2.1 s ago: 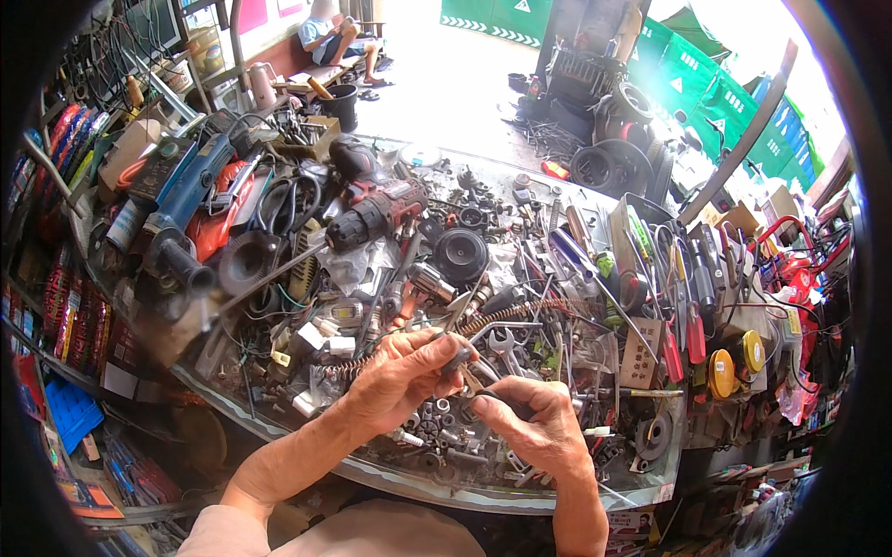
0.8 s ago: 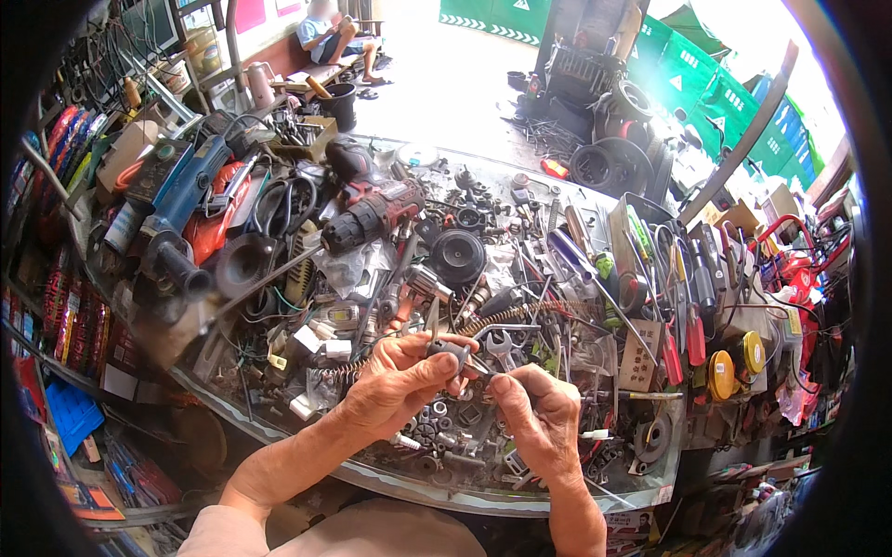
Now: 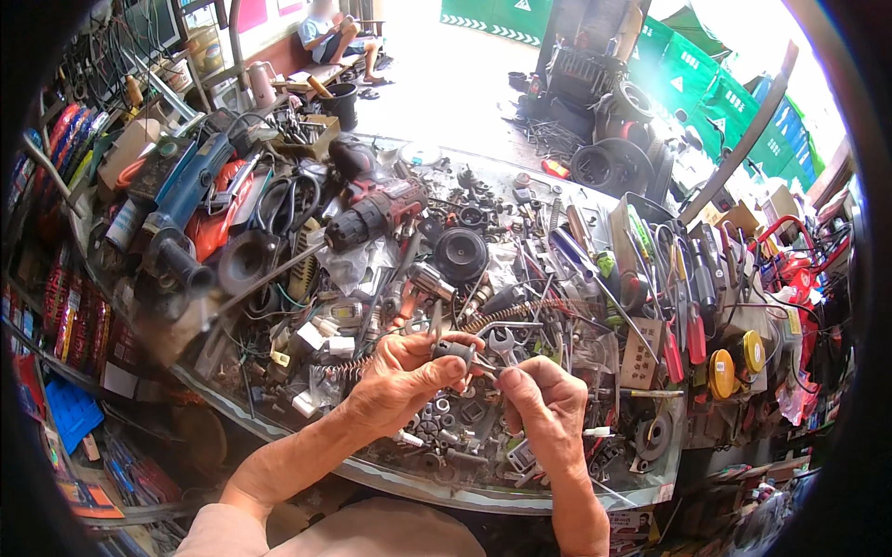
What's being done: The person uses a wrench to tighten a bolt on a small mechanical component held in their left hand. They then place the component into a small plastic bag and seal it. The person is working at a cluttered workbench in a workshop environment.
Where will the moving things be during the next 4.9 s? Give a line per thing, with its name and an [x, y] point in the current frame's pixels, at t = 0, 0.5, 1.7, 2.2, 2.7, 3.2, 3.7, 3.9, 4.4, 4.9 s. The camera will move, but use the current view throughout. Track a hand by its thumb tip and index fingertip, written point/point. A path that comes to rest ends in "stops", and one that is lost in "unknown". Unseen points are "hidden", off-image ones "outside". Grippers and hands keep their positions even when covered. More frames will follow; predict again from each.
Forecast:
left hand: [457, 365]/[475, 341] [457, 365]/[475, 342] [440, 345]/[465, 332] [446, 352]/[466, 334] [449, 357]/[470, 336] [451, 358]/[471, 342] [452, 360]/[470, 343] [455, 364]/[472, 346] [450, 352]/[474, 347] [444, 330]/[481, 350]
right hand: [508, 372]/[501, 386] [512, 371]/[500, 389] [482, 388]/[486, 379] [496, 374]/[495, 369] [505, 369]/[503, 374] [507, 367]/[505, 385] [510, 370]/[505, 388] [509, 374]/[508, 389] [507, 369]/[504, 385] [498, 372]/[493, 388]

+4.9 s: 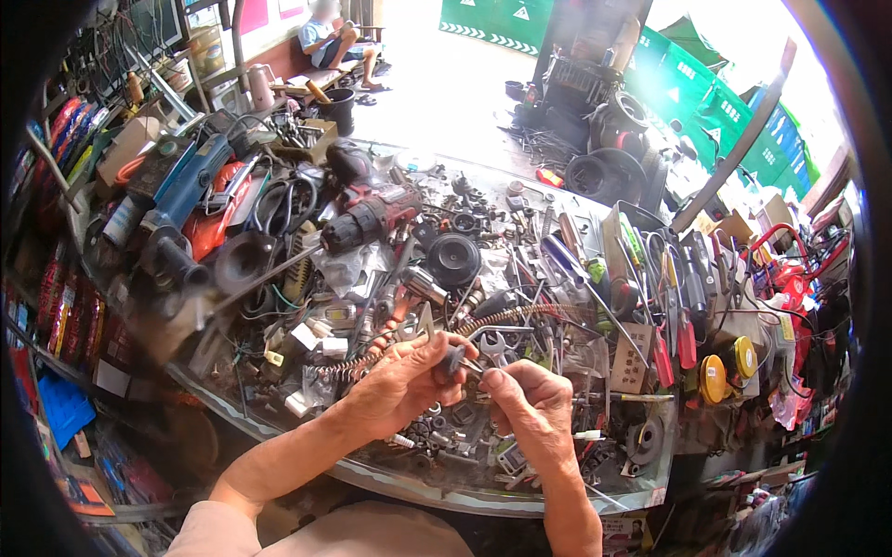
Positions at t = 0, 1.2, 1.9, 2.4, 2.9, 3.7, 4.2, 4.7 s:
grey lock cylinder with metal latch: [449, 362] [430, 358] [426, 353] [425, 366] [423, 356] stops
left hand: [436, 332]/[473, 353] [449, 348]/[467, 364] [443, 344]/[466, 353] [440, 337]/[457, 370] [444, 346]/[463, 365] [449, 353]/[465, 363] stops
right hand: [490, 375]/[484, 391] [504, 369]/[485, 388] [480, 383]/[482, 378] [476, 389]/[479, 390] [491, 374]/[476, 402] [491, 377]/[478, 401] [495, 373]/[478, 401] [489, 378]/[476, 399]

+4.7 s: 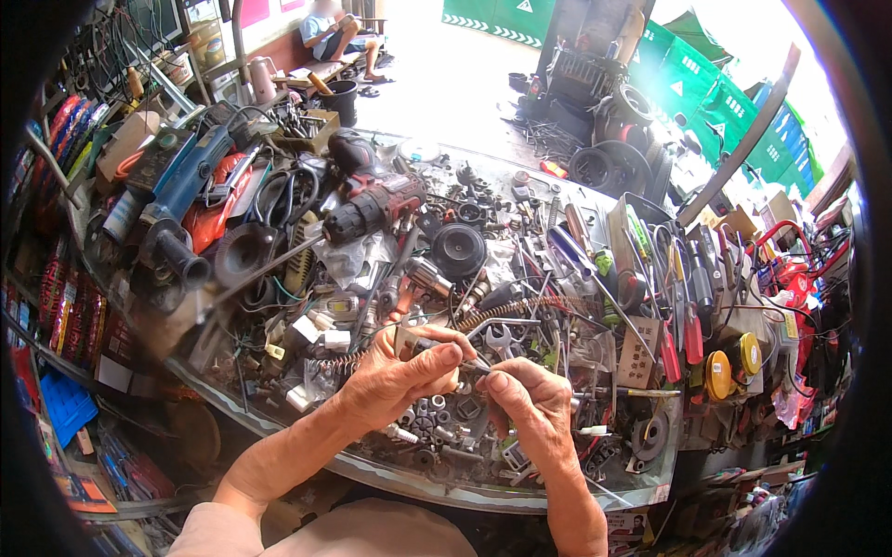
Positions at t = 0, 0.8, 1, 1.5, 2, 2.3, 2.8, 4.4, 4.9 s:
grey lock cylinder with metal latch: [431, 348] [430, 349] [430, 353] [435, 353] [447, 340] [445, 342] [442, 345] stops
left hand: [455, 349]/[469, 354] [454, 352]/[468, 355] [454, 354]/[468, 359] [455, 347]/[474, 351] [448, 340]/[468, 331] [455, 350]/[469, 337] [450, 358]/[467, 343] [457, 369]/[466, 341] [454, 365]/[468, 340]
right hand: [495, 372]/[482, 393] [497, 370]/[482, 395] [495, 376]/[483, 397] [509, 366]/[488, 396] [514, 362]/[486, 389] [507, 368]/[483, 387] [504, 371]/[479, 395] [511, 369]/[484, 387] [512, 369]/[485, 393]

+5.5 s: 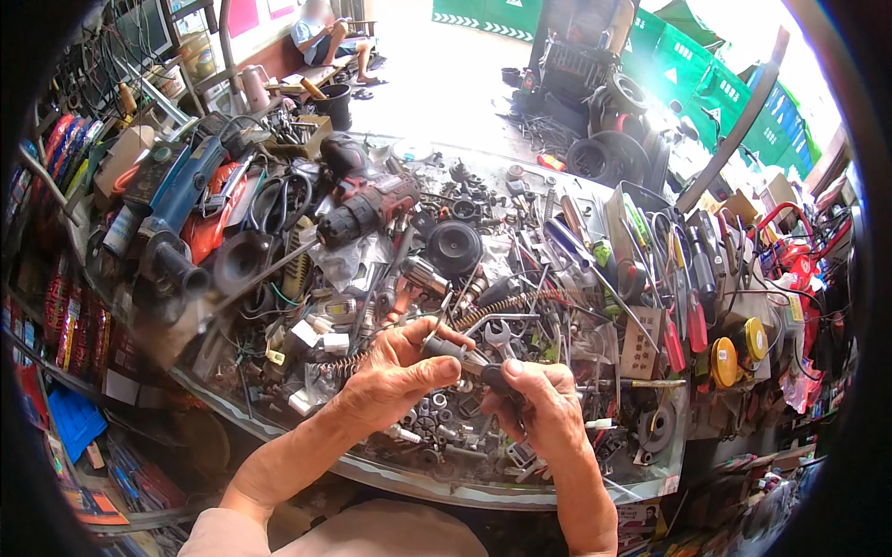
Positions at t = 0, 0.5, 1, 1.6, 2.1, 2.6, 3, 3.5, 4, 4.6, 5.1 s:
key with black plastic head: [491, 373] [489, 373] [486, 371] [490, 371] [490, 371] [489, 368] [503, 365] [535, 348] [507, 363] [502, 365] [498, 367]
left hand: [454, 363]/[465, 339] [454, 363]/[465, 338] [451, 360]/[464, 336] [453, 358]/[464, 334] [454, 359]/[466, 336] [447, 348]/[464, 333] [453, 342]/[470, 333] [433, 339]/[453, 322] [447, 351]/[466, 329] [457, 353]/[470, 334] [457, 363]/[467, 334]
right hand: [512, 366]/[487, 391] [510, 366]/[485, 390] [509, 366]/[482, 389] [513, 363]/[486, 388] [512, 362]/[487, 387] [504, 365]/[485, 387] [522, 362]/[523, 372] [563, 342]/[552, 352] [526, 360]/[525, 367] [518, 360]/[518, 366] [519, 352]/[503, 379]

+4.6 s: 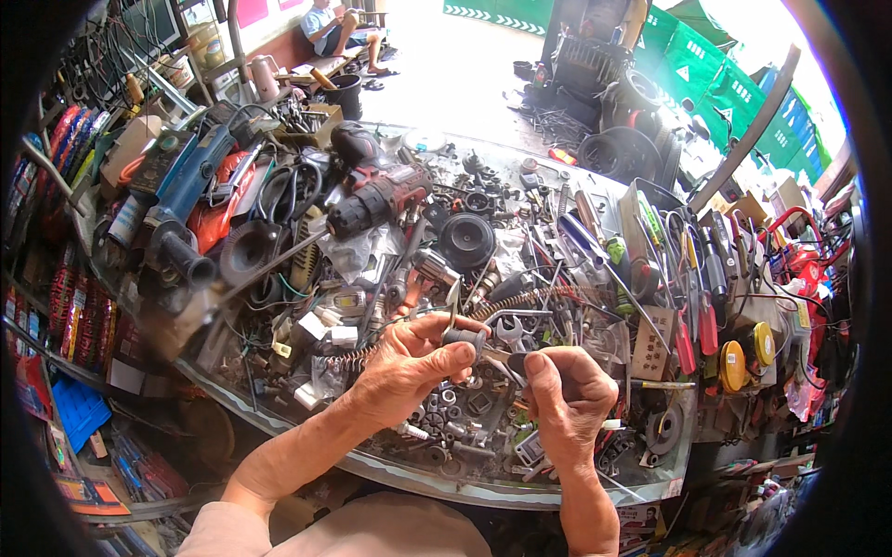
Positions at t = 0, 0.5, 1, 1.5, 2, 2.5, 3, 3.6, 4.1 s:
grey lock cylinder with metal latch: [464, 343] [460, 344] [459, 347] [451, 330] [456, 328] [458, 329] [456, 334] stops
key with black plastic head: [514, 362] [510, 365] [510, 365] [540, 358] [534, 347] [516, 357] stops
left hand: [470, 349]/[482, 330] [469, 360]/[480, 330] [467, 364]/[476, 333] [449, 340]/[467, 318] [444, 325]/[469, 311] [451, 331]/[473, 318] [460, 345]/[473, 319] [465, 351]/[477, 325] [459, 346]/[474, 326]
right hand: [531, 358]/[530, 364] [532, 350]/[514, 376] [533, 349]/[516, 375] [562, 342]/[542, 371] [552, 352]/[548, 335] [522, 367]/[530, 346] [518, 356]/[520, 349] [524, 353]/[519, 378] [532, 353]/[529, 374]

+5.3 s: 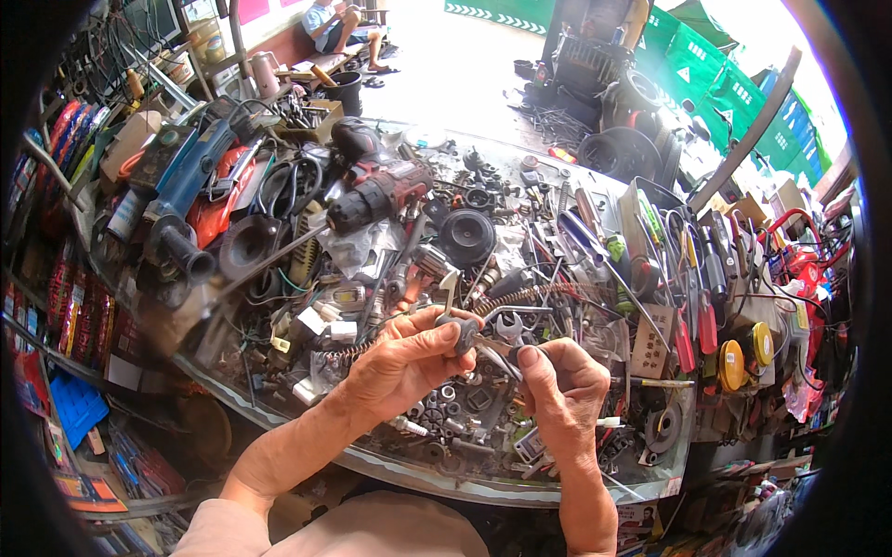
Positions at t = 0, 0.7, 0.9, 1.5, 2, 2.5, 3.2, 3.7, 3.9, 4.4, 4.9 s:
key with black plastic head: [511, 354] [505, 360] [510, 363] [555, 347] [521, 352] [516, 355] [513, 357] [511, 351] [508, 348] [510, 359] [499, 355]
left hand: [449, 326]/[473, 317] [460, 343]/[477, 321] [466, 352]/[480, 324] [437, 312]/[465, 304] [448, 322]/[475, 308] [447, 317]/[472, 318] [453, 325]/[474, 318] [459, 332]/[476, 319] [459, 335]/[473, 317] [467, 351]/[477, 327] [455, 346]/[467, 323]
right hand: [523, 354]/[523, 369] [511, 361]/[515, 379] [526, 354]/[514, 383] [566, 333]/[558, 323] [531, 362]/[536, 341] [525, 367]/[527, 345] [518, 370]/[524, 346] [520, 358]/[523, 337] [522, 348]/[520, 354] [529, 345]/[519, 375] [518, 345]/[511, 376]

